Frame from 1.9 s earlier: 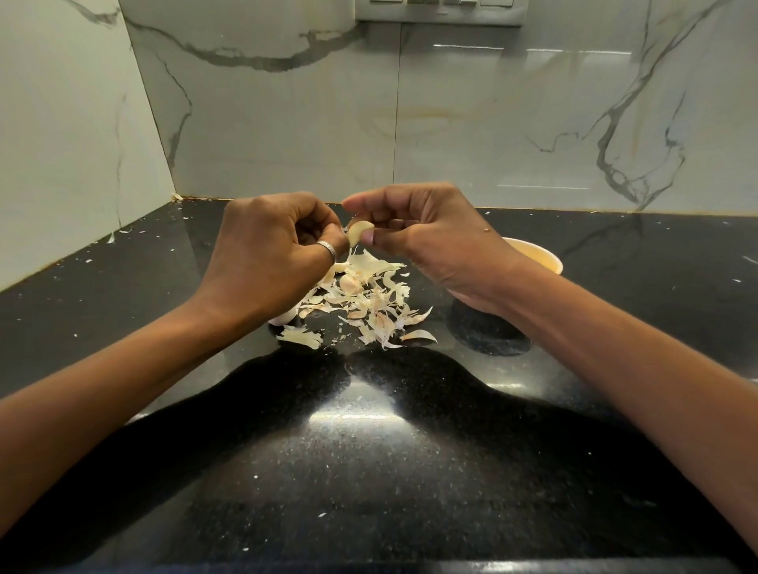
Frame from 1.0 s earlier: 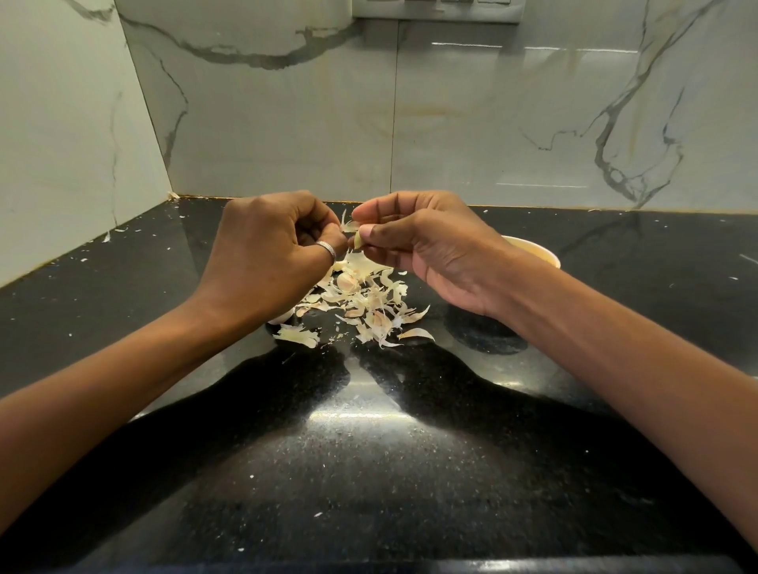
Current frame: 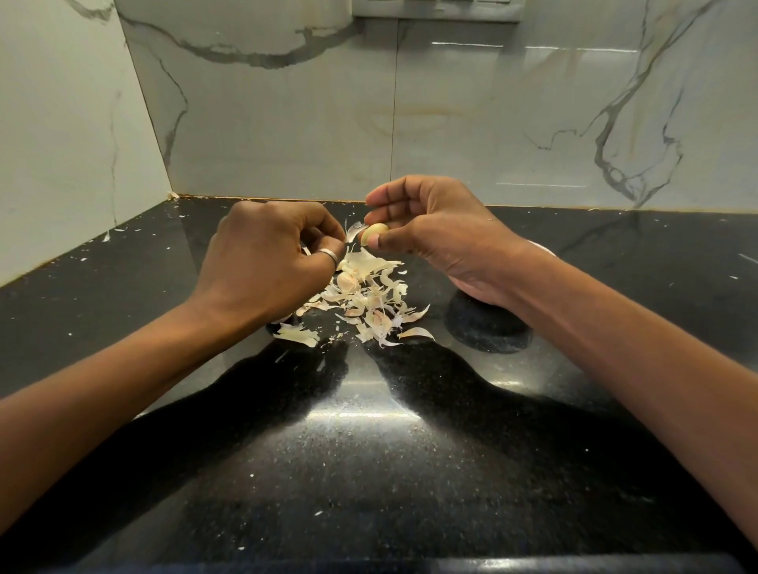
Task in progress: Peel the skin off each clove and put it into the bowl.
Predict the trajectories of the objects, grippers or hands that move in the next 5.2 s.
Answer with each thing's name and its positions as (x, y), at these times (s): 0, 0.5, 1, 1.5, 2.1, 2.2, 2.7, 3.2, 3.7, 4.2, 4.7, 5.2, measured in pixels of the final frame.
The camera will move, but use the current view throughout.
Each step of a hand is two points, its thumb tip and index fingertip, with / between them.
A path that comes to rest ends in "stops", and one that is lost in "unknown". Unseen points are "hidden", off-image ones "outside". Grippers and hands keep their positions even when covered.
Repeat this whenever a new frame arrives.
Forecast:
pale yellow garlic clove: (373, 234) (375, 229) (363, 233) (361, 228) (364, 216) (363, 216) (380, 216) (479, 199) (506, 247) hidden hidden hidden
left hand: (337, 232)/(347, 235) (339, 237)/(345, 230) (347, 240)/(347, 220) (357, 229)/(359, 224) (338, 224)/(347, 214) (337, 225)/(348, 210) (358, 243)/(353, 226) (353, 250)/(338, 247) (321, 244)/(335, 244) (358, 224)/(339, 211) (353, 220)/(336, 202) (343, 194)/(342, 205)
right hand: (370, 250)/(369, 212) (374, 235)/(378, 201) (360, 230)/(372, 210) (359, 216)/(368, 219) (373, 229)/(369, 210) (372, 228)/(371, 213) (388, 221)/(374, 213) (487, 199)/(480, 197) (509, 246)/(497, 250) (359, 241)/(368, 228) (356, 238)/(365, 224) (355, 220)/(355, 227)

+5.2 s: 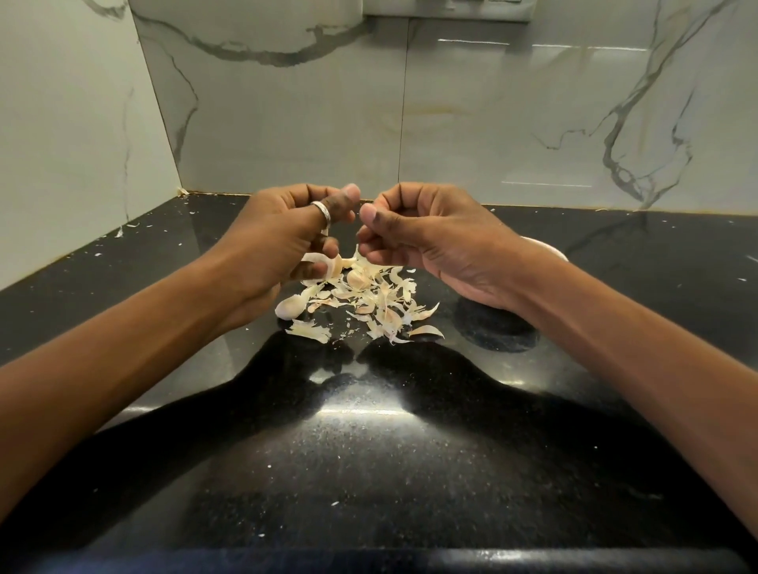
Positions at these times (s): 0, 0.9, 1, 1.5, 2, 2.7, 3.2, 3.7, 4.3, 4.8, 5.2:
garlic clove with pinkish skin: (358, 279) (353, 285) (353, 285) (366, 260) (366, 244) (363, 236) (366, 233) (349, 234) (351, 244) (364, 249) (368, 237)
left hand: (356, 192)/(354, 204) (341, 203)/(340, 207) (343, 206)/(341, 208) (352, 229)/(355, 213) (370, 262)/(377, 239) (363, 240)/(363, 229) (372, 238)/(370, 233) (344, 254)/(363, 226) (347, 248)/(368, 257) (351, 250)/(360, 256) (367, 253)/(371, 219)
right hand: (368, 219)/(367, 225) (359, 284)/(361, 273) (355, 287)/(356, 274) (371, 261)/(370, 250) (371, 254)/(372, 250) (375, 254)/(363, 231) (367, 248)/(360, 228) (367, 240)/(356, 237) (360, 262)/(351, 231) (361, 251)/(361, 248) (368, 240)/(367, 239)

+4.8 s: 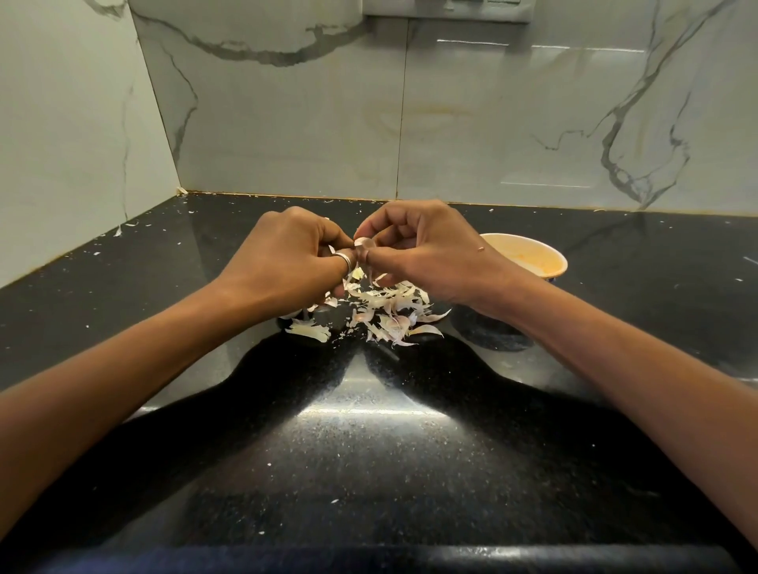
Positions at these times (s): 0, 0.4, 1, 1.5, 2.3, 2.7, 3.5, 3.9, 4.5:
left hand: (351, 249)/(360, 256) (367, 253)/(371, 219) (356, 262)/(365, 251) (362, 254)/(374, 248) (342, 282)/(369, 269) (350, 281)/(366, 274) (341, 283)/(374, 288) (331, 284)/(363, 294) (350, 280)/(371, 289)
right hand: (360, 251)/(361, 247) (367, 240)/(366, 239) (364, 240)/(352, 240) (361, 229)/(353, 236) (366, 238)/(372, 248) (372, 229)/(371, 241) (370, 245)/(367, 258) stops

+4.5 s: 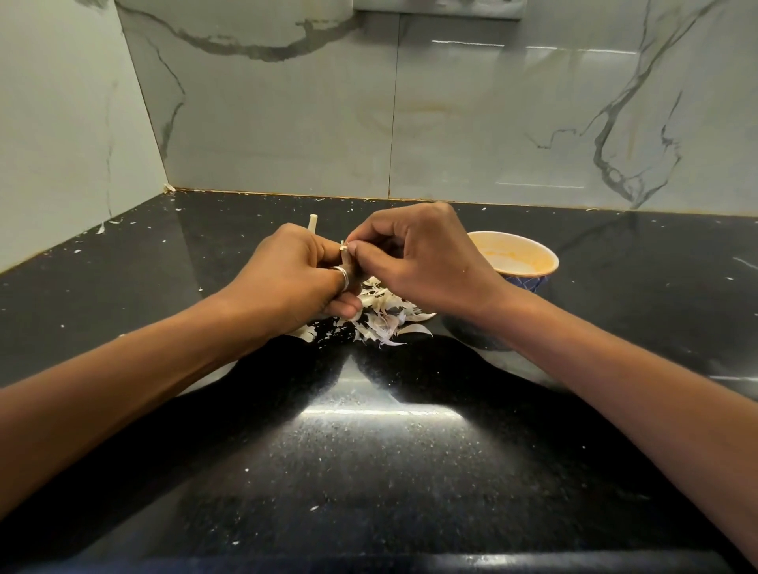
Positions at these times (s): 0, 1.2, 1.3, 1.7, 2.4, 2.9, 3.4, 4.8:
garlic clove with pinkish skin: (347, 254) (348, 255) (349, 251) (361, 236) (348, 213) (352, 219) (356, 221) (359, 226)
left hand: (338, 278)/(359, 287) (338, 273)/(352, 290) (350, 267)/(360, 282) (371, 251)/(374, 238) (360, 222)/(357, 195) (365, 235)/(358, 207) (365, 238)/(364, 226) (368, 233)/(373, 233)
right hand: (356, 243)/(350, 253) (361, 243)/(357, 254) (365, 242)/(362, 253) (366, 234)/(369, 246) (372, 238)/(368, 234) (370, 220)/(367, 212) (363, 225)/(366, 217) (358, 228)/(373, 231)

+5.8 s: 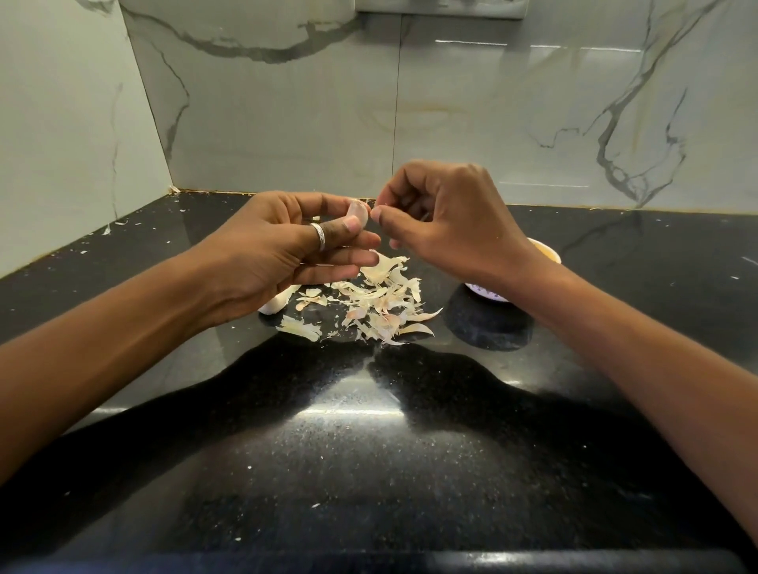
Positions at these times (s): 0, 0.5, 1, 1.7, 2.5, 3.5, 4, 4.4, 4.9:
garlic clove with pinkish skin: (358, 214) (366, 230) (368, 230) (364, 231) (365, 225) (357, 235) (361, 225) (341, 188) (359, 217)
left hand: (359, 223)/(371, 216) (365, 243)/(376, 244) (366, 241)/(373, 246) (363, 244)/(376, 242) (361, 238)/(371, 227) (361, 258)/(360, 233) (369, 251)/(366, 222) (354, 210)/(346, 183) (367, 240)/(365, 210)
right hand: (373, 210)/(380, 212) (376, 221)/(373, 233) (377, 220)/(373, 229) (376, 227)/(365, 232) (375, 223)/(369, 233) (364, 219)/(367, 231) (374, 218)/(374, 230) (390, 220)/(389, 236) (377, 203)/(371, 220)

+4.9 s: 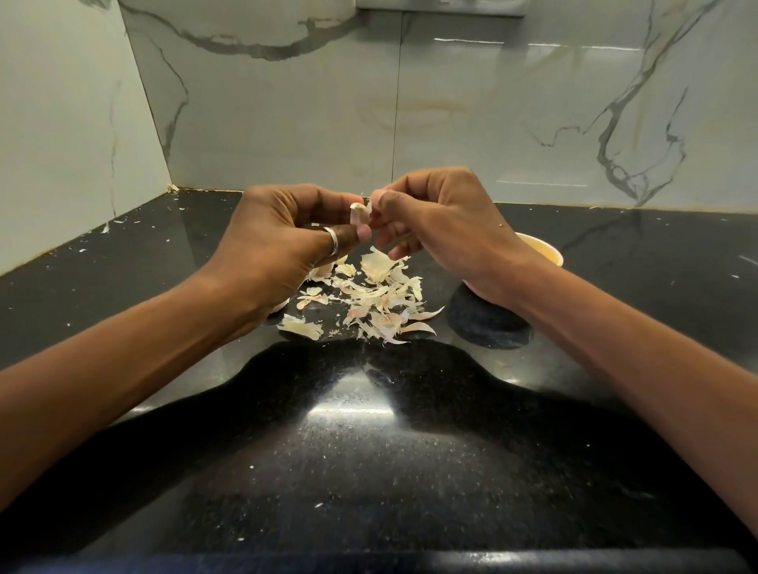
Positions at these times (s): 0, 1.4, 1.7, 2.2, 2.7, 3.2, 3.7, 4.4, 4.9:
garlic clove with pinkish skin: (360, 215) (352, 199) (357, 205) (361, 202) (364, 202) (364, 220) (363, 227) (363, 219) (369, 229)
left hand: (369, 238)/(367, 208) (355, 221)/(362, 196) (359, 223)/(368, 199) (360, 222)/(357, 188) (364, 209)/(354, 186) (356, 221)/(352, 207) (353, 230)/(352, 219) (349, 225)/(351, 219) (353, 233)/(353, 229)
right hand: (378, 201)/(373, 218) (381, 233)/(377, 244) (378, 209)/(380, 220) (360, 224)/(361, 212) (365, 216)/(362, 213) (364, 233)/(364, 230) (364, 240)/(363, 237) (362, 236)/(361, 231) (368, 224)/(358, 235)

